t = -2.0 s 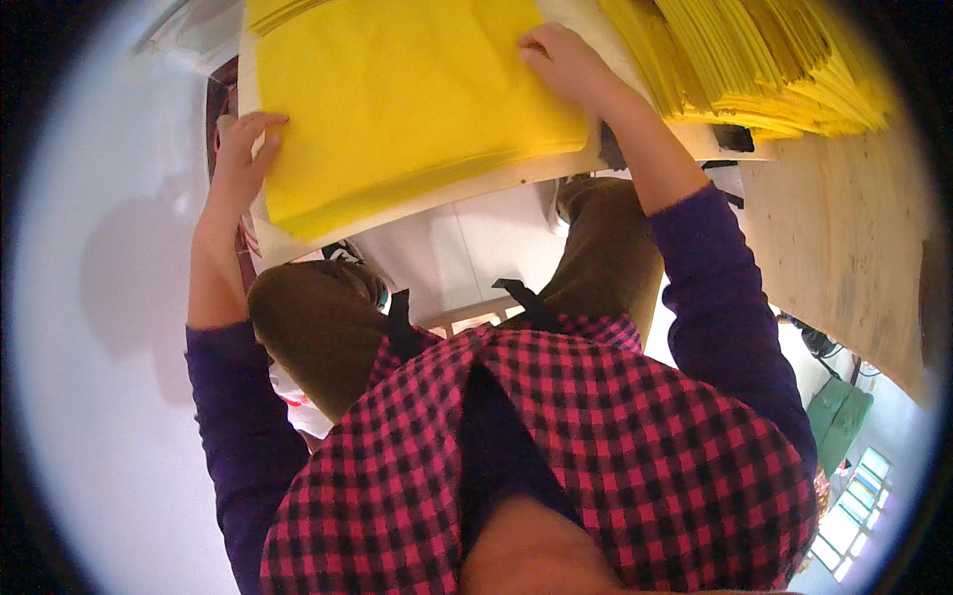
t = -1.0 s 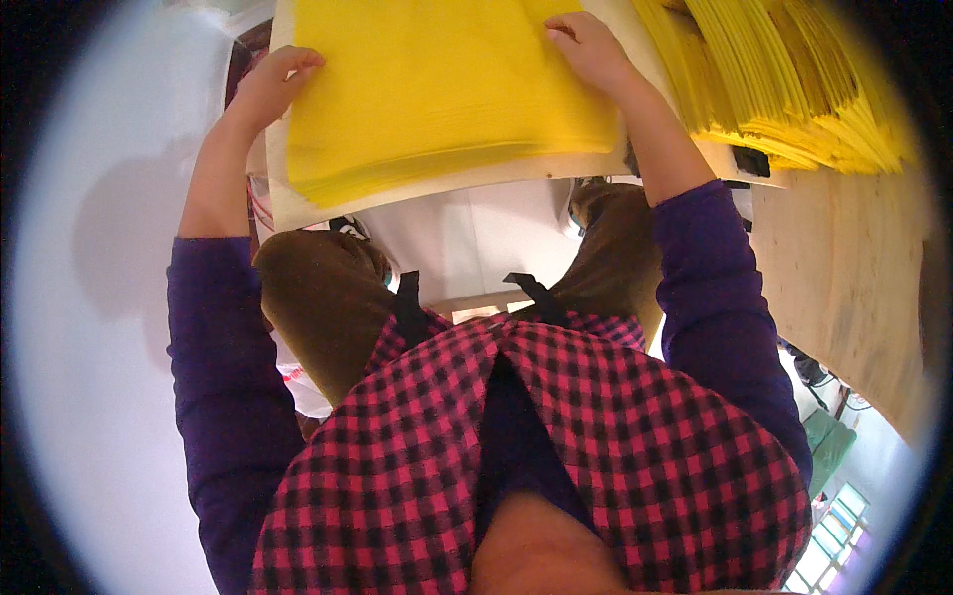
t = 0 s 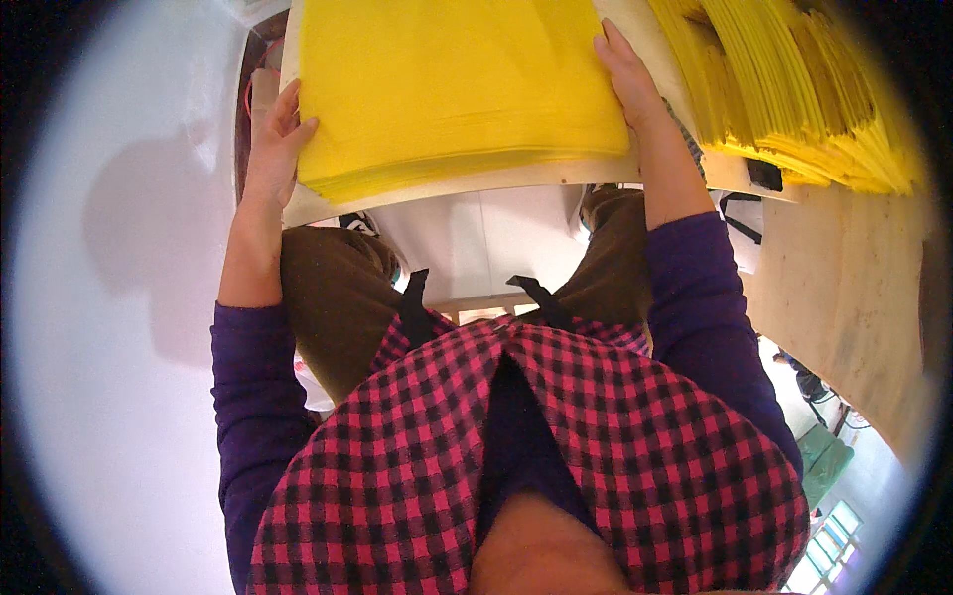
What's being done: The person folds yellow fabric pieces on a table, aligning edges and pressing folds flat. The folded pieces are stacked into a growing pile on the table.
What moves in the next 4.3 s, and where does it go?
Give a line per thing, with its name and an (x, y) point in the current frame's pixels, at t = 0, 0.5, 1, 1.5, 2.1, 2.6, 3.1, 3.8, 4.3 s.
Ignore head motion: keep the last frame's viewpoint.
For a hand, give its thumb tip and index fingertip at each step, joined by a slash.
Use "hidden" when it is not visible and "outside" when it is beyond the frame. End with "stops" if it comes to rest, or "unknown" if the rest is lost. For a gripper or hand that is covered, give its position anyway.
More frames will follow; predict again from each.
bunch of yellow fabric sheets: (454, 67) (451, 65) (445, 72) (452, 69) (449, 74) (446, 66) (458, 60) (458, 60) (466, 42)
left hand: (314, 118)/(303, 83) (291, 116)/(298, 100) (296, 107)/(306, 99) (308, 90)/(314, 80) (303, 103)/(310, 99) (296, 95)/(303, 90) (266, 97)/(277, 86) (455, 61)/(475, 38) (494, 87)/(506, 54)
right hand: (593, 37)/(599, 24) (597, 40)/(589, 29) (572, 52)/(570, 48) (573, 44)/(575, 40) (568, 60)/(569, 57) (567, 49)/(569, 44) (600, 38)/(593, 25) (636, 95)/(630, 86) (620, 105)/(624, 90)

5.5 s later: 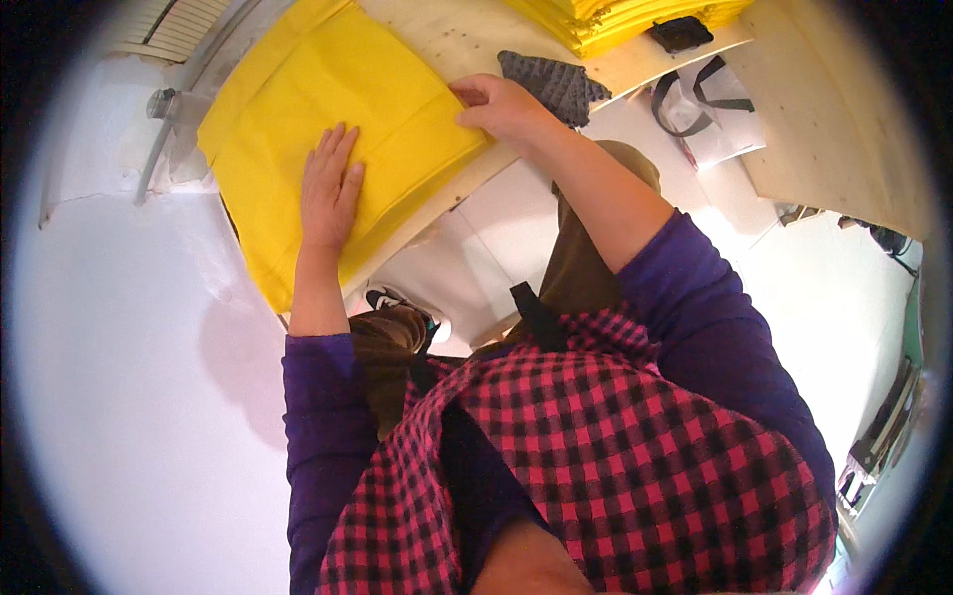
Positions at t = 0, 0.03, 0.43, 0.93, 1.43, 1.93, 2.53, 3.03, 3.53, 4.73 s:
right hand: (454, 118)/(448, 90) (454, 118)/(448, 91) (451, 114)/(449, 89) (454, 118)/(450, 91) (454, 113)/(448, 88) (440, 99)/(435, 67) (403, 69)/(404, 56) (462, 125)/(448, 98) (439, 98)/(438, 86) (466, 132)/(451, 106)

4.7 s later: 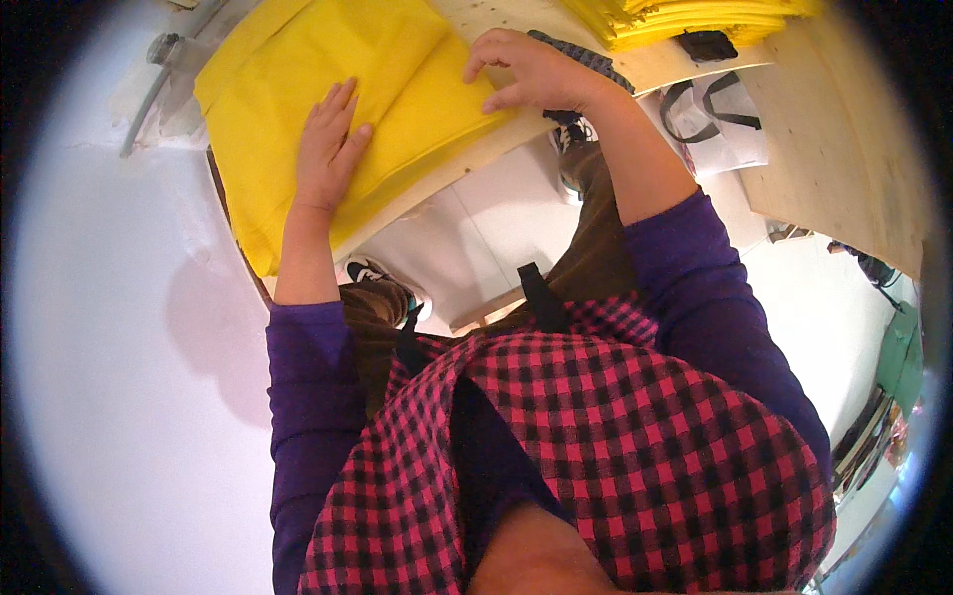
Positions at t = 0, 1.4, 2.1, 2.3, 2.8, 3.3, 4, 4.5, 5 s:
right hand: (484, 104)/(472, 76) (432, 27)/(441, 13) (477, 87)/(474, 76) (471, 76)/(470, 65) (431, 46)/(430, 21) (534, 56)/(544, 45) (512, 84)/(505, 67) (469, 80)/(470, 70) (446, 54)/(446, 39)

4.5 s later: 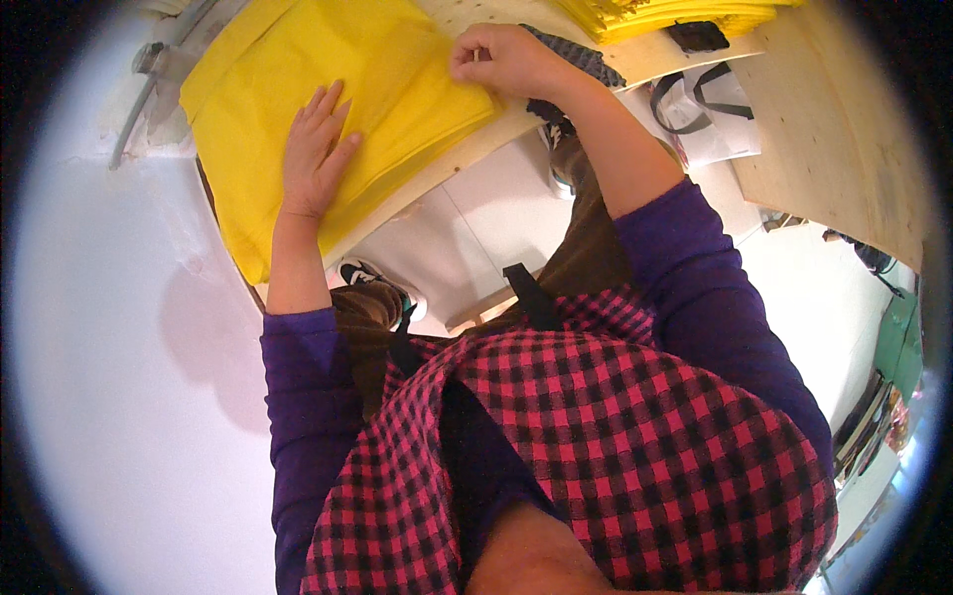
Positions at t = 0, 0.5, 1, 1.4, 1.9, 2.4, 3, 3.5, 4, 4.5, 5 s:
left hand: (359, 135)/(351, 96) (377, 152)/(362, 92) (362, 141)/(360, 94) unknown
right hand: (455, 78)/(456, 67) (432, 52)/(432, 37) (469, 97)/(467, 85) (449, 79)/(449, 67) (435, 68)/(440, 58) (422, 61)/(426, 48) (409, 34)/(410, 24) (460, 97)/(458, 85) (435, 74)/(438, 67) (405, 55)/(409, 41) (441, 64)/(437, 50)

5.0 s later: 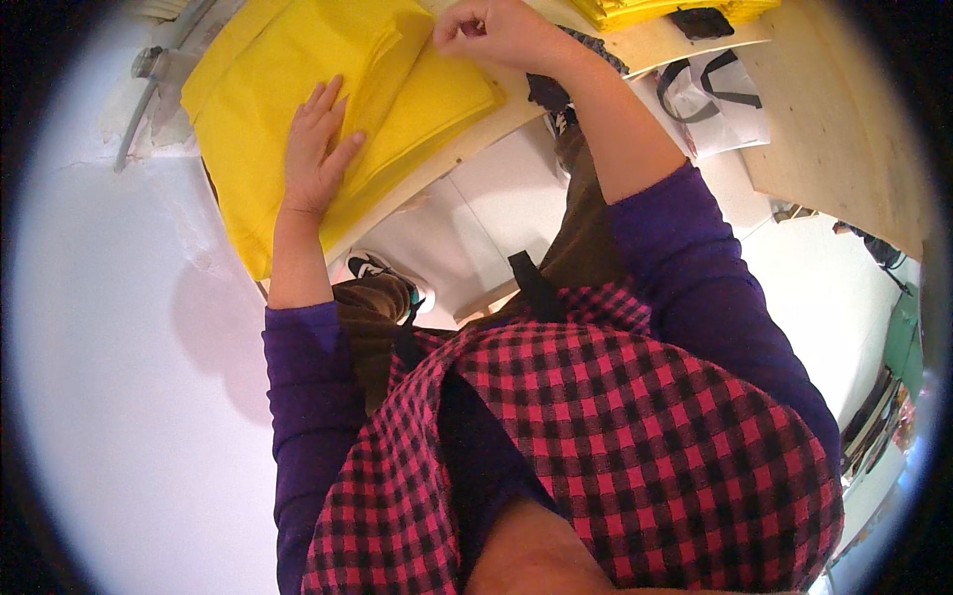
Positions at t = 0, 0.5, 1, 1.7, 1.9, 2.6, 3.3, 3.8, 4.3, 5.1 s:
right hand: (438, 56)/(434, 42) (466, 84)/(464, 75) (451, 67)/(451, 58) (466, 58)/(420, 5) (454, 56)/outside (446, 55)/outside (440, 50)/(401, 19) (444, 58)/(412, 56) (443, 56)/(416, 50) (435, 57)/(415, 48)

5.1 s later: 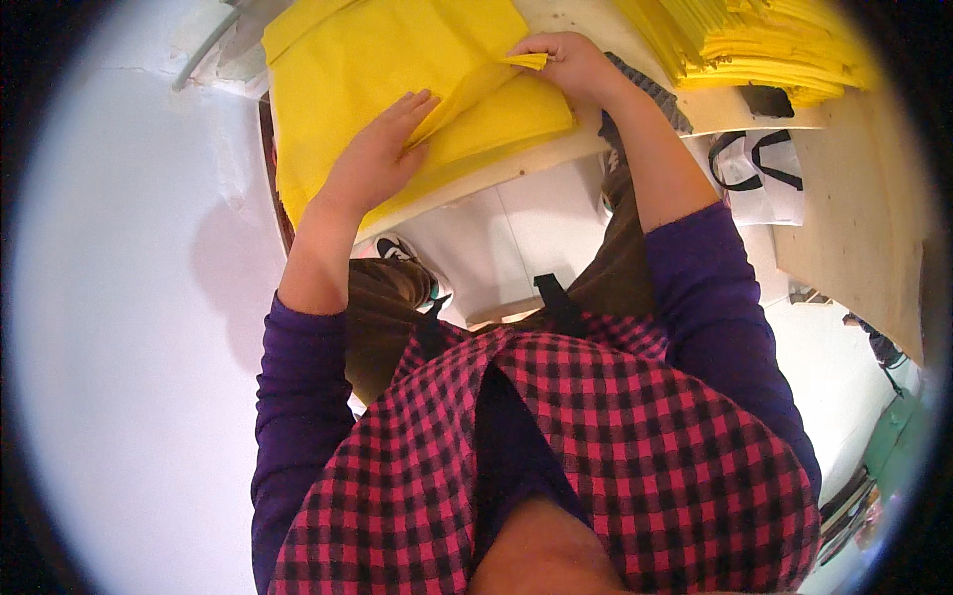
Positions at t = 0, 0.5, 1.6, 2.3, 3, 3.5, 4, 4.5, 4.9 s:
bunch of yellow fabric sheets: (399, 86) (401, 89) (384, 88) (384, 89) (387, 77) (387, 68) stops
left hand: (420, 145)/(433, 100) (358, 174)/(383, 121) (309, 178)/(296, 151) (320, 175)/(286, 134) (296, 172)/(299, 154) (280, 158)/(285, 149) (286, 151)/(294, 146) (275, 157)/(290, 149) (273, 161)/(287, 154)
right hand: (522, 70)/(505, 57) (535, 72)/(511, 59) (546, 56)/(544, 46) (551, 79)/(532, 56) (536, 48)/(531, 39) (520, 27)/(518, 21) (512, 17)/(515, 21) (511, 18)/(524, 28) (516, 18)/(520, 27)

